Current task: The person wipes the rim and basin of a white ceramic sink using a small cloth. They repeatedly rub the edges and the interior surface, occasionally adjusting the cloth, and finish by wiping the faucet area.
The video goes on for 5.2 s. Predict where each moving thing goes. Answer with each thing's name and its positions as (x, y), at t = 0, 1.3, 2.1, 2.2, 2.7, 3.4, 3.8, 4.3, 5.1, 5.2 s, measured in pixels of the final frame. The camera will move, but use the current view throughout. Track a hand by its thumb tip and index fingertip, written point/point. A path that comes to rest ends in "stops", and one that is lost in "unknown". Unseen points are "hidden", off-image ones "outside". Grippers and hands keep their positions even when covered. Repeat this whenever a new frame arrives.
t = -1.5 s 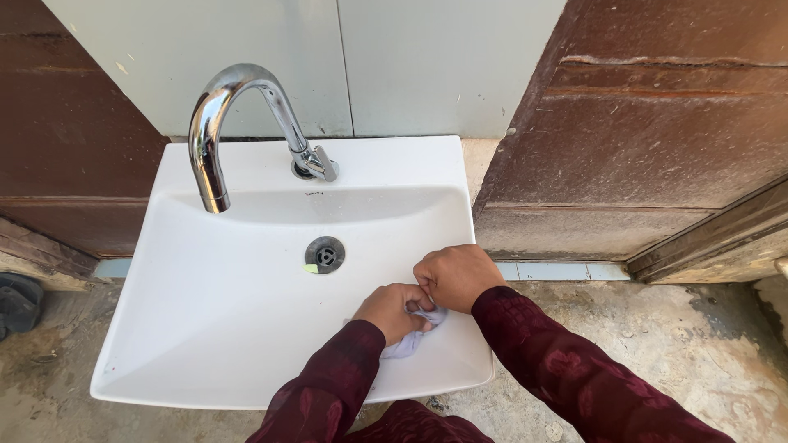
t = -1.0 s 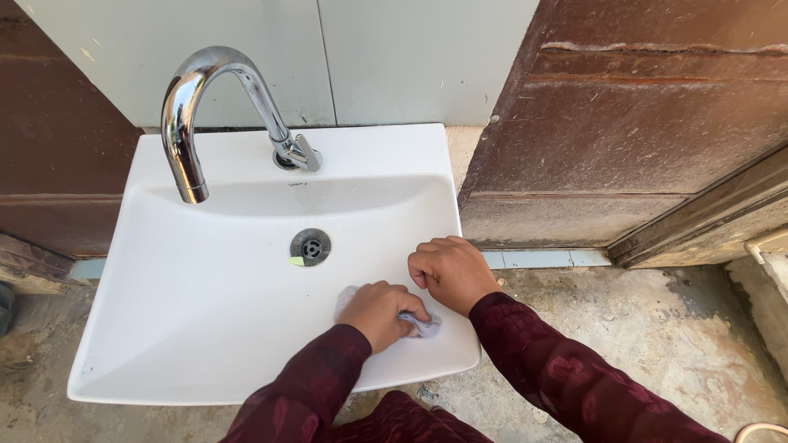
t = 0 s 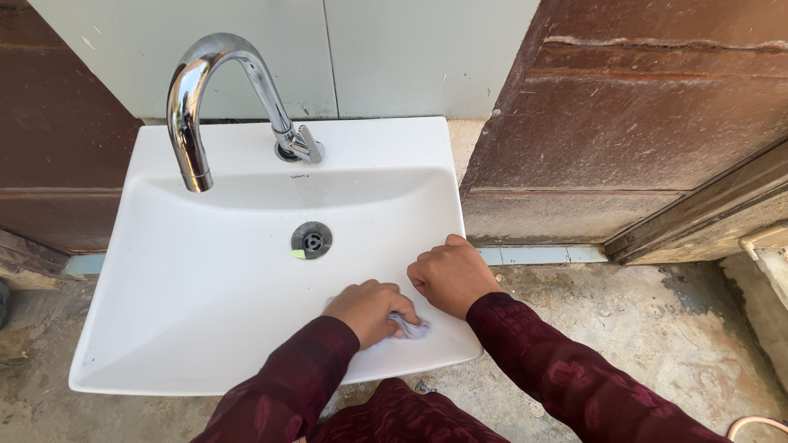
small pale lavender cloth: (408, 326) (414, 309) (429, 265) (429, 265) (367, 218) (332, 237) (402, 311) (371, 311) (381, 342) (370, 348)
left hand: (396, 337)/(408, 329) (431, 289)/(428, 275) (423, 237)/(424, 228) (419, 238)/(422, 231) (371, 225)/(371, 215) (322, 245)/(329, 237) (394, 316)/(401, 303) (366, 319)/(375, 305) (376, 354)/(385, 337) (359, 361)/(370, 344)
right hand: (426, 281)/(434, 295) (429, 234)/(436, 244) (427, 219)/(436, 226) (425, 215)/(433, 223) (431, 211)/(435, 222) (425, 267)/(432, 286) (429, 274)/(432, 290) (417, 303)/(411, 302) (416, 305)/(408, 307) (413, 304)/(406, 309)

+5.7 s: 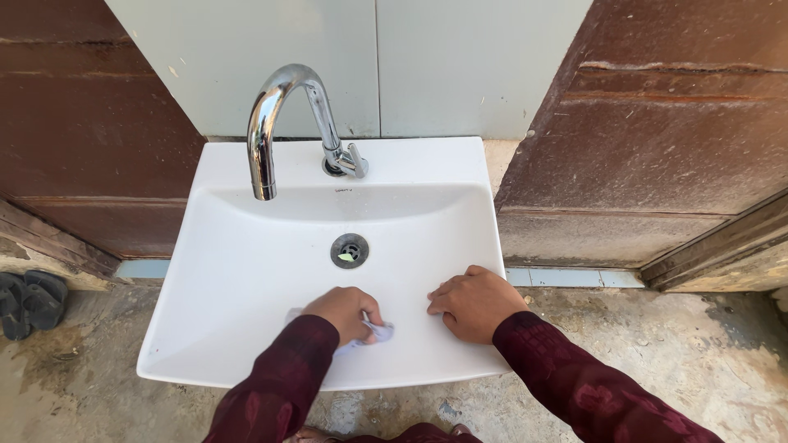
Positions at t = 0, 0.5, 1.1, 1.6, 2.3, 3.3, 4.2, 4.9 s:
small pale lavender cloth: (374, 332) (312, 306) (322, 293) (282, 289) (395, 242) (390, 242) (358, 269) (354, 267)
left hand: (374, 343)/(381, 328) (305, 317)/(312, 302) (315, 285)/(322, 283) (341, 290)/(349, 282) (390, 251)/(395, 242) (379, 247)/(388, 241) (339, 241)/(333, 241) (328, 231)/(324, 234)
right hand: (449, 312)/(441, 315) (399, 330)/(400, 319) (373, 332)/(376, 304) (374, 315)/(379, 278) (430, 288)/(404, 258) (459, 269)/(450, 260) (456, 246)/(448, 246) (454, 243)/(448, 249)

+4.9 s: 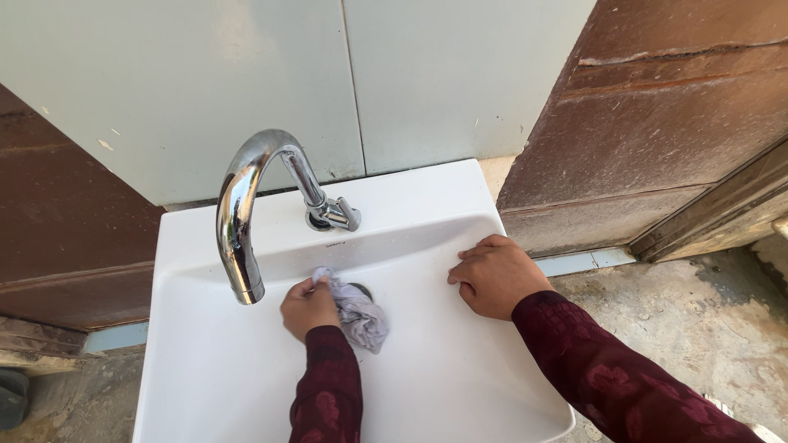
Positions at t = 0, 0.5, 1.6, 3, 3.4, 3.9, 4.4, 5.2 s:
small pale lavender cloth: (357, 313) (426, 282) (388, 309) (358, 302) (369, 308) (402, 294) (355, 311) (354, 302)
left hand: (322, 279)/(318, 282) (422, 253)/(413, 255) (353, 267)/(356, 277) (320, 260)/(321, 274) (331, 262)/(332, 278) (361, 249)/(360, 261) (303, 274)/(306, 285) (301, 265)/(305, 281)
right hand: (467, 280)/(459, 285) (466, 279)/(459, 284) (438, 256)/(427, 253) (377, 231)/(349, 199) (378, 233)/(346, 199) stops

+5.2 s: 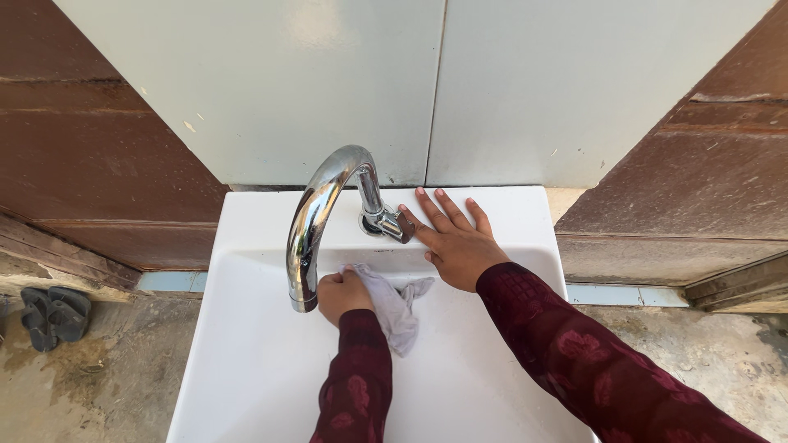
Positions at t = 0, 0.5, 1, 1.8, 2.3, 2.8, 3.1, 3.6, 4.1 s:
small pale lavender cloth: (393, 309) (394, 315) (376, 311) (386, 322) (422, 322) (358, 315) (265, 299) (304, 278) (289, 312)
left hand: (347, 264)/(348, 280) (362, 262)/(360, 275) (339, 265)/(339, 274) (345, 268)/(341, 280) (389, 269)/(384, 279) (319, 273)/(312, 279) (233, 249)/(225, 250) (284, 263)/(279, 270) (237, 265)/(231, 268)
right hand: (430, 251)/(400, 214) (429, 250)/(399, 212) (430, 250)/(400, 212) (429, 254)/(399, 213) (431, 254)/(400, 214) (438, 259)/(406, 223) (393, 254)/(377, 234) (367, 270)/(346, 260) (364, 266)/(339, 263)

